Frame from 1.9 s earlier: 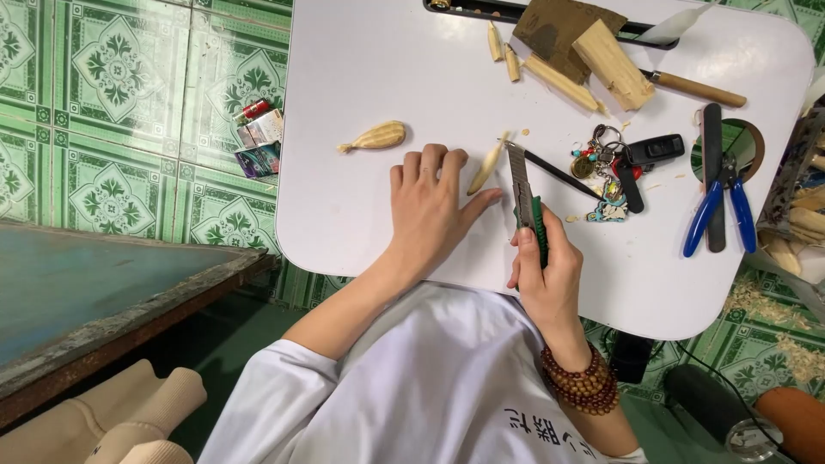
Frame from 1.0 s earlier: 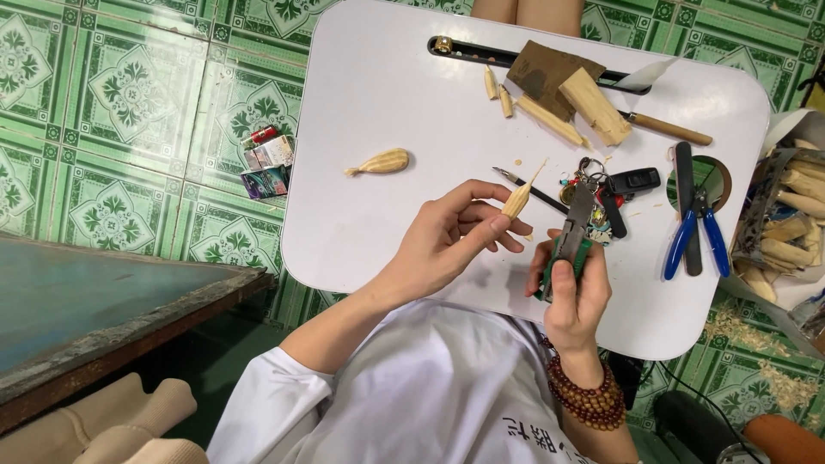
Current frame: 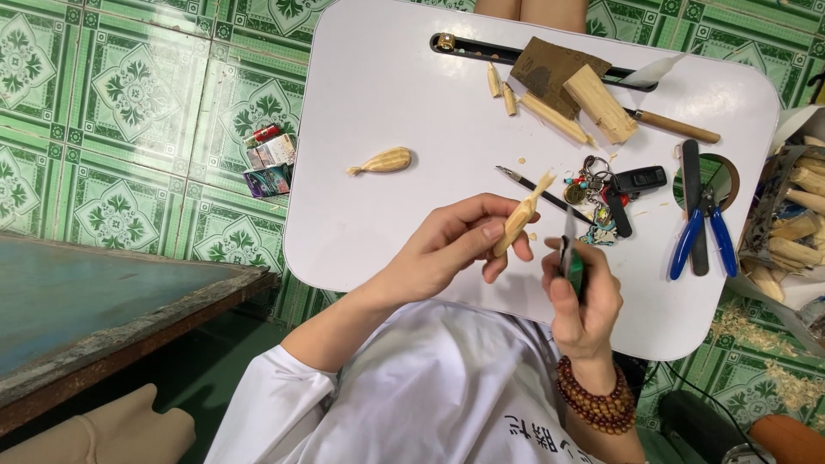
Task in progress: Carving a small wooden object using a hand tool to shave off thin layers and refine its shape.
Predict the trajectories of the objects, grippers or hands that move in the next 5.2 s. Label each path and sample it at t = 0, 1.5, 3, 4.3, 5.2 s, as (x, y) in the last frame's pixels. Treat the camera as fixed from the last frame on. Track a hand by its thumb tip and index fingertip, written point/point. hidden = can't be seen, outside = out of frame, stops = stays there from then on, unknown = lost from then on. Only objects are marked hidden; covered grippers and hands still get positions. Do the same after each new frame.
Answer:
green-handled utility knife: (570, 255) (545, 263) (534, 248) (551, 248) (540, 257)
slender carved wooden fish: (521, 215) (545, 226) (534, 206) (524, 221) (546, 220)
left hand: (498, 226)/(532, 214) (521, 258)/(552, 195) (524, 241)/(544, 178) (546, 239)/(543, 197) (523, 249)/(556, 190)
right hand: (561, 276)/(556, 249) (535, 281)/(564, 247) (514, 264)/(541, 233) (533, 250)/(564, 234) (519, 273)/(548, 235)

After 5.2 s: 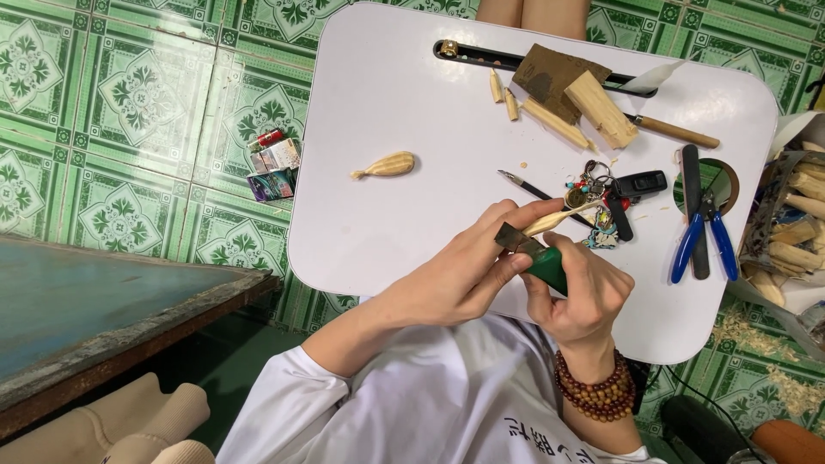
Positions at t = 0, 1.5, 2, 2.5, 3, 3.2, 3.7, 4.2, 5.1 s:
green-handled utility knife: (541, 259) (544, 258) (544, 255) (552, 256) (554, 260) (559, 258) (556, 258) (567, 253) (561, 260)
left hand: (525, 250)/(558, 192) (534, 261)/(549, 184) (539, 244)/(549, 203) (517, 235)/(565, 200) (535, 249)/(575, 198) (539, 247)/(567, 207) (541, 254)/(572, 207) (557, 257)/(568, 211) (547, 257)/(571, 208)
right hand: (521, 274)/(550, 238) (532, 258)/(542, 239) (527, 260)/(551, 236) (537, 277)/(559, 241) (539, 279)/(567, 239) (539, 274)/(570, 235) (540, 279)/(566, 243) (547, 262)/(575, 245) (543, 280)/(565, 246)

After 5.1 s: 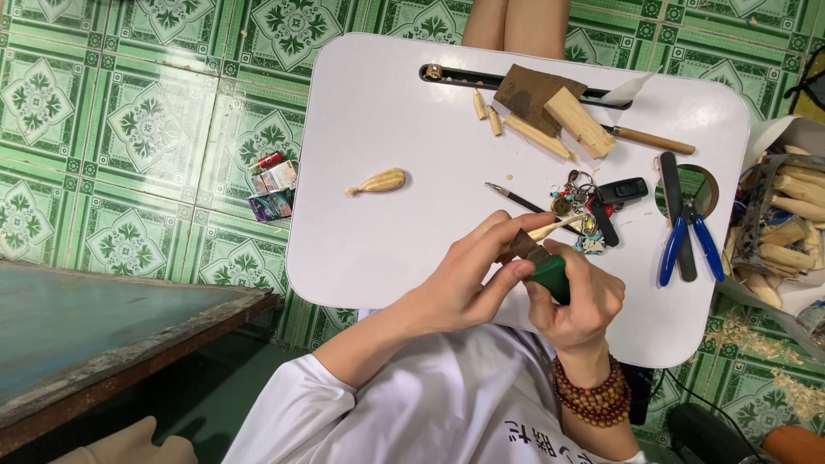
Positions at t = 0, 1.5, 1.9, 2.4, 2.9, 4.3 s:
green-handled utility knife: (545, 264) (555, 261) (550, 260) (543, 260) (541, 267) (617, 236)
slender carved wooden fish: (538, 233) (537, 242) (543, 235) (553, 219) (556, 231) (555, 242)
left hand: (527, 260)/(546, 212) (547, 261)/(549, 222) (544, 256)/(552, 217) (546, 261)/(564, 192) (542, 249)/(565, 205) (531, 249)/(551, 242)
right hand: (528, 284)/(549, 251) (537, 280)/(560, 250) (535, 278)/(554, 246) (529, 269)/(546, 250) (526, 275)/(553, 243) (566, 236)/(580, 220)

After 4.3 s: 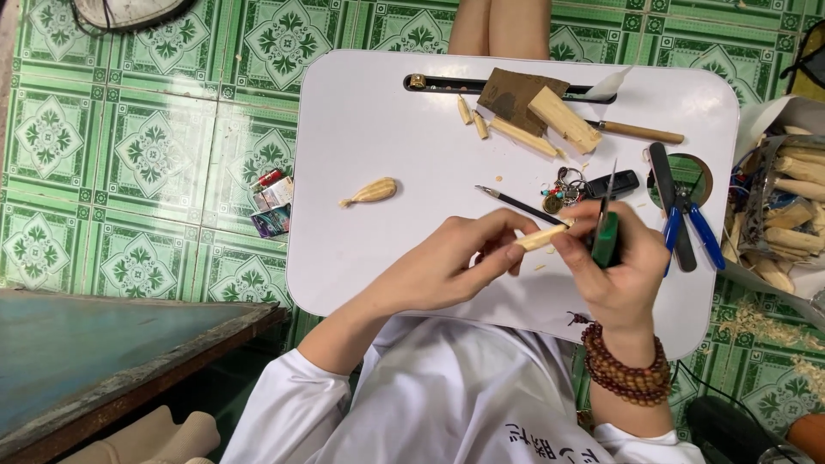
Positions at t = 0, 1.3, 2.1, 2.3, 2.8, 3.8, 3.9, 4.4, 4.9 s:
green-handled utility knife: (606, 228) (562, 252) (553, 262) (555, 259) (582, 251) (597, 249) (599, 240) (645, 237) (622, 254)
slender carved wooden fish: (543, 237) (543, 223) (542, 234) (546, 230) (529, 224) (543, 216) (538, 222) (553, 251) (533, 257)
left hand: (516, 246)/(537, 238) (538, 247)/(550, 211) (534, 256)/(561, 205) (536, 249)/(559, 203) (520, 234)/(550, 217) (519, 232)/(535, 217) (519, 234)/(541, 218) (522, 260)/(536, 263) (520, 251)/(525, 272)
right hand: (555, 231)/(568, 214) (543, 272)/(578, 229) (539, 281)/(564, 231) (541, 278)/(571, 226) (566, 276)/(586, 231) (583, 269)/(615, 218) (584, 260)/(608, 212) (591, 248)/(584, 221) (560, 262)/(560, 252)

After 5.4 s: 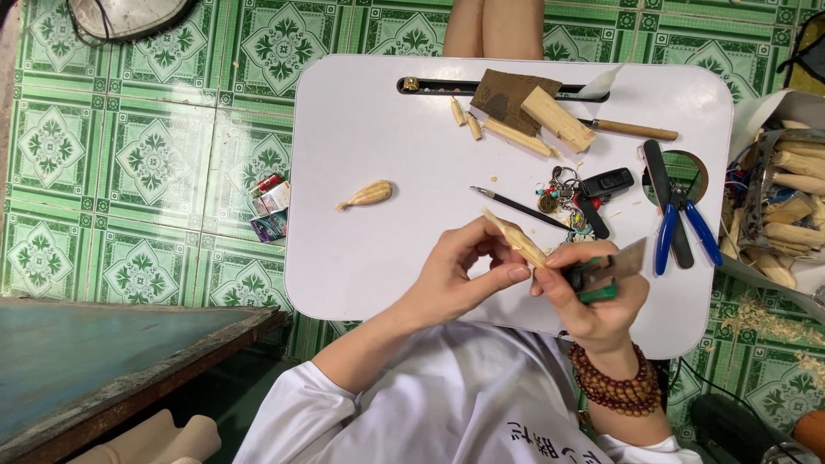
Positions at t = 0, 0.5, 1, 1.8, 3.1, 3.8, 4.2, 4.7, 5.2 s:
green-handled utility knife: (597, 276) (569, 281) (528, 255) (521, 253) (539, 252) (526, 257) (519, 264) (560, 242) (521, 261)
slender carved wooden fish: (518, 240) (502, 230) (513, 215) (499, 215) (495, 226) (512, 222) (511, 227) (499, 228) (513, 225)
left hand: (529, 273)/(522, 251) (498, 236)/(521, 212) (492, 241)/(521, 190) (487, 242)/(506, 190) (508, 253)/(510, 201) (504, 249)/(515, 203) (506, 250)/(518, 205) (528, 259)/(513, 202) (508, 249)/(518, 205)
right hand: (539, 265)/(548, 262) (524, 293)/(549, 260) (518, 271)/(534, 239) (507, 273)/(526, 238) (519, 268)/(542, 235) (510, 276)/(533, 232) (502, 279)/(523, 234) (532, 257)/(568, 225) (504, 279)/(527, 235)

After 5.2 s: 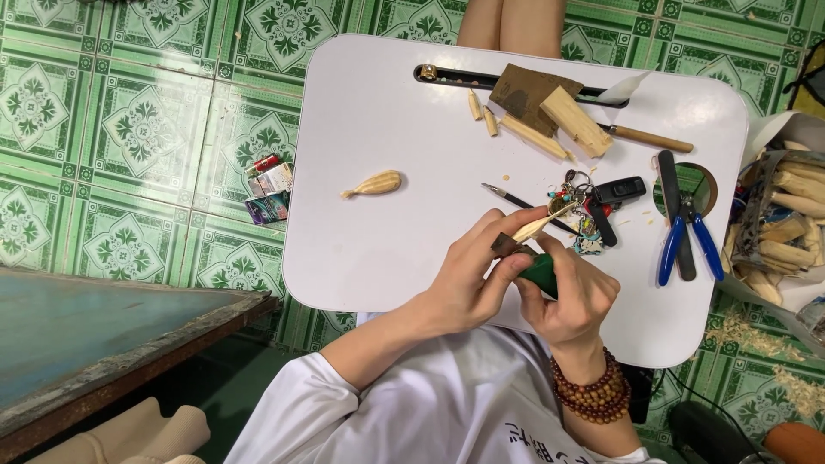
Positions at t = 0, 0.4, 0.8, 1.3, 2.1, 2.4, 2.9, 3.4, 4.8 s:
green-handled utility knife: (534, 264) (559, 261) (533, 263) (533, 261) (527, 267) (555, 262) (623, 255) (631, 242) (610, 239)
slender carved wooden fish: (532, 228) (530, 224) (531, 227) (522, 225) (524, 234) (509, 246) (517, 235) (540, 257) (501, 241)
left hand: (525, 253)/(539, 208) (516, 244)/(540, 200) (502, 250)/(544, 203) (506, 252)/(526, 210) (517, 258)/(536, 214) (531, 260)/(527, 229) (514, 252)/(525, 212) (530, 265)/(542, 244) (502, 240)/(520, 239)
right hand: (516, 282)/(539, 238) (542, 282)/(566, 242) (522, 286)/(541, 243) (519, 279)/(547, 236) (511, 284)/(540, 240) (531, 275)/(566, 236) (572, 256)/(576, 240) (577, 245)/(565, 235) (565, 235)/(567, 239)

